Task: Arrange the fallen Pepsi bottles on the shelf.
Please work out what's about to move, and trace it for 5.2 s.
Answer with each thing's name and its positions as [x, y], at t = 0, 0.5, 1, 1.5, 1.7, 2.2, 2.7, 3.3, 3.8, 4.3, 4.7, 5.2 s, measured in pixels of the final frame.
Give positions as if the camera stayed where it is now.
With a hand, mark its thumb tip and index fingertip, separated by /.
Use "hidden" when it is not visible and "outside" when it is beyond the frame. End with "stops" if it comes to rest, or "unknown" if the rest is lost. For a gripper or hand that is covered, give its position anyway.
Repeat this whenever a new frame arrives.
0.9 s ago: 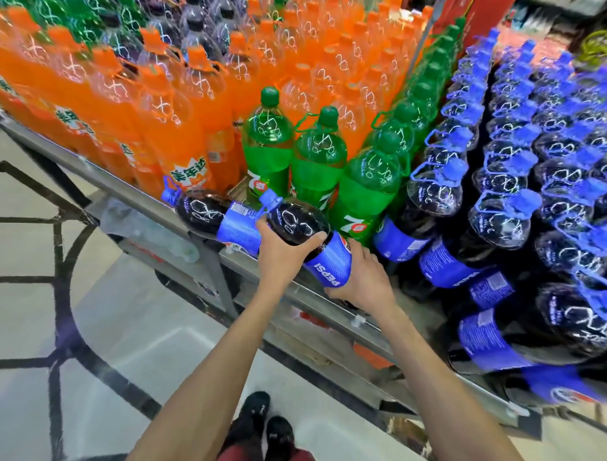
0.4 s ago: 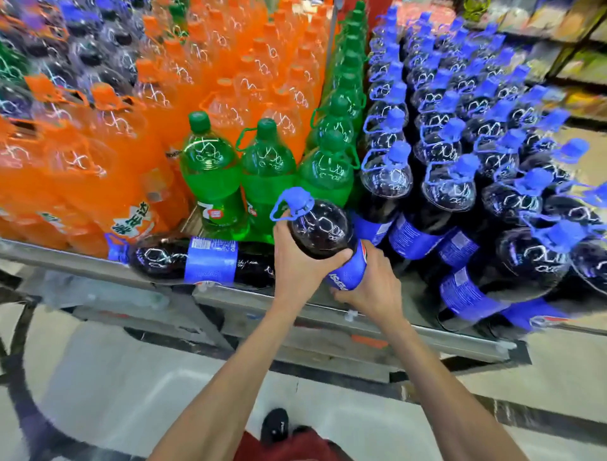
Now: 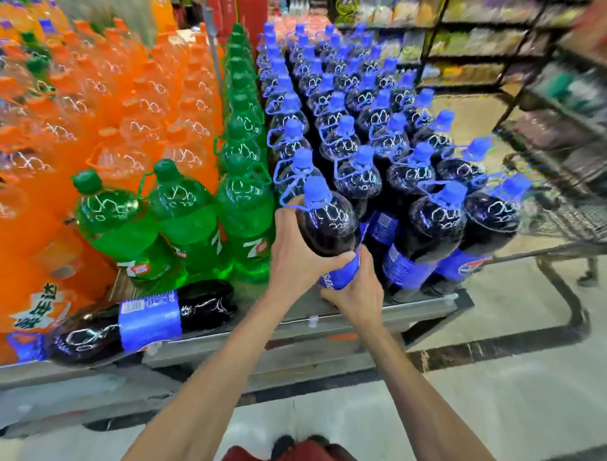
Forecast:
large Pepsi bottle with blue cap: [331, 238] [368, 245] [370, 242] [367, 246] stops
large Pepsi bottle with blue cap: [138, 323] [138, 323] [138, 323] [138, 323] [138, 323] [138, 323] [146, 323] [152, 320] [153, 319] [215, 273] [281, 253] [312, 253]
left hand: [353, 256]/[310, 204] [386, 271]/[364, 205] [384, 271]/[365, 204] [381, 268]/[353, 204] [347, 266]/[338, 222] [237, 347]/[217, 318] [115, 374]/[92, 380] [106, 329]/[69, 353] [115, 320]/[62, 344] [225, 289]/[155, 257] [298, 276]/[262, 216] [322, 279]/[308, 208]
right hand: [318, 288]/[349, 253] [334, 282]/[378, 262] [330, 277]/[382, 265] [344, 291]/[382, 265] [360, 315]/[377, 295] [306, 329]/[309, 296] [203, 330]/[204, 295] [181, 338]/[166, 284] [175, 344]/[160, 292] [225, 324]/[236, 263] [270, 302]/[300, 249] [280, 289]/[327, 260]

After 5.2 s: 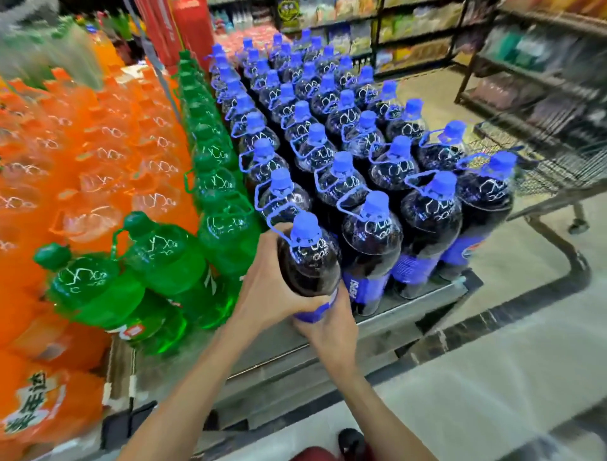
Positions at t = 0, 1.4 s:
left hand: [328, 301]/[298, 231] [322, 301]/[273, 244]
right hand: [286, 317]/[328, 275] [312, 322]/[334, 293]

